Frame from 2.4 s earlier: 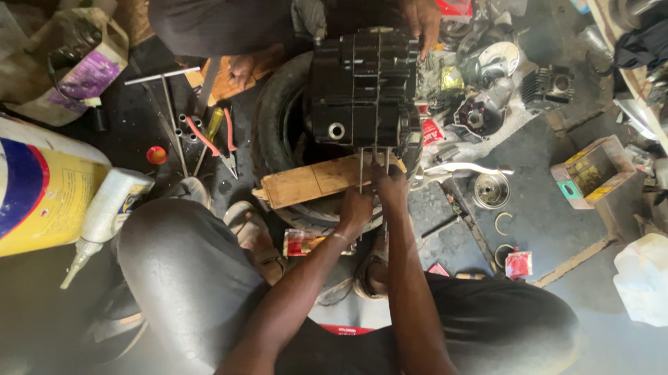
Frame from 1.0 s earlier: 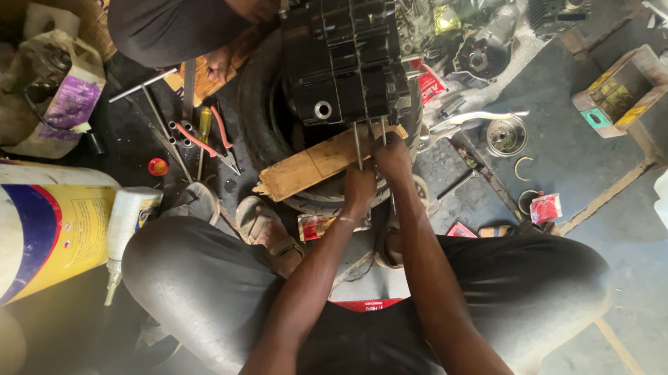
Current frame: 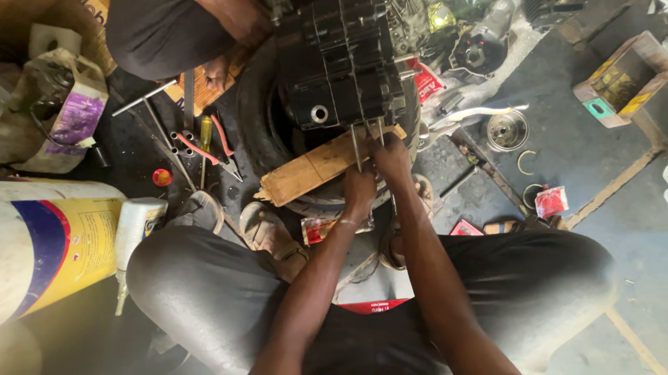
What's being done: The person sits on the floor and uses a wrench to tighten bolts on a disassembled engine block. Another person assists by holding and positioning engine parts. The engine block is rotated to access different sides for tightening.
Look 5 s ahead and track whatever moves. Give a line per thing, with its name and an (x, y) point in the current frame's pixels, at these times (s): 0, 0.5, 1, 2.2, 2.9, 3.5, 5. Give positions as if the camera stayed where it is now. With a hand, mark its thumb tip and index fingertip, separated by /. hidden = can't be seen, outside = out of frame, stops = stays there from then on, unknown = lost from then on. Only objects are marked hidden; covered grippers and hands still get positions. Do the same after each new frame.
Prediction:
black engine block: (338, 69) (339, 75) (342, 80) (341, 89) (339, 94) (340, 93) (339, 81)

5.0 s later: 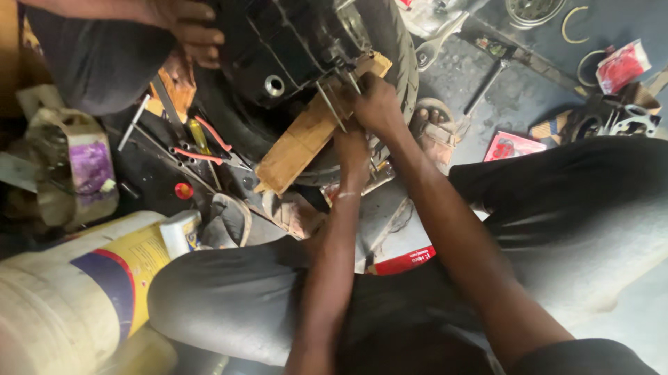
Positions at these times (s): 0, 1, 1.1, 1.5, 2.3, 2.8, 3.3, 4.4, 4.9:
black engine block: (287, 35) (269, 30) (269, 30) (270, 28) (272, 32) (275, 24) (283, 19) (284, 28) (286, 18)
left hand: (351, 114)/(364, 119) (347, 114)/(353, 108) (348, 115)/(351, 107) (350, 119)/(355, 112) (346, 117)/(351, 113) (354, 125)/(354, 120) (362, 125)/(359, 120) (353, 124)/(357, 124) (350, 118)/(359, 122)

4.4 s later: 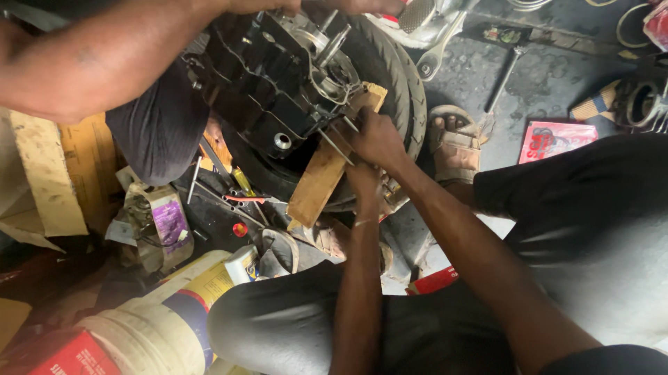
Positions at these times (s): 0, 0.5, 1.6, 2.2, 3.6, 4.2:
black engine block: (282, 83) (280, 77) (284, 79) (287, 81) (292, 97) (290, 83)
left hand: (364, 149)/(368, 148) (358, 145)/(369, 147) (372, 147)/(366, 138) (370, 148)/(371, 146) (277, 142)/(285, 151) (209, 71)/(193, 72)
right hand: (339, 123)/(361, 118) (338, 119)/(358, 116) (344, 123)/(369, 124) (345, 122)/(367, 123) (352, 122)/(375, 125) (354, 127)/(363, 134)

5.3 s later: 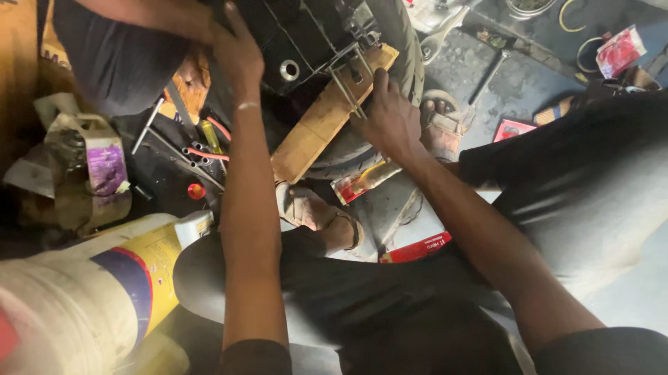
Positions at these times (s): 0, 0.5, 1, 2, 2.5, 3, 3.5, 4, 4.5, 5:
black engine block: (308, 29) (307, 27) (316, 32) (326, 53) (318, 60) (301, 26) (294, 19) (299, 24) stops
wooden plank: (330, 115) (330, 115) (341, 107) (336, 121) stops
left hand: (231, 8)/(209, 10) (274, 64)/(231, 55) (322, 161)/(287, 155) (411, 136)/(405, 131) (410, 123)/(397, 113) (407, 128)/(396, 115) (405, 120)/(396, 103) (414, 124)/(400, 107) stops
right hand: (352, 115)/(378, 78) (354, 115)/(380, 77) (357, 109)/(385, 84) (367, 116)/(395, 78) (358, 122)/(387, 84) (356, 122)/(383, 82) (351, 114)/(377, 77) stops

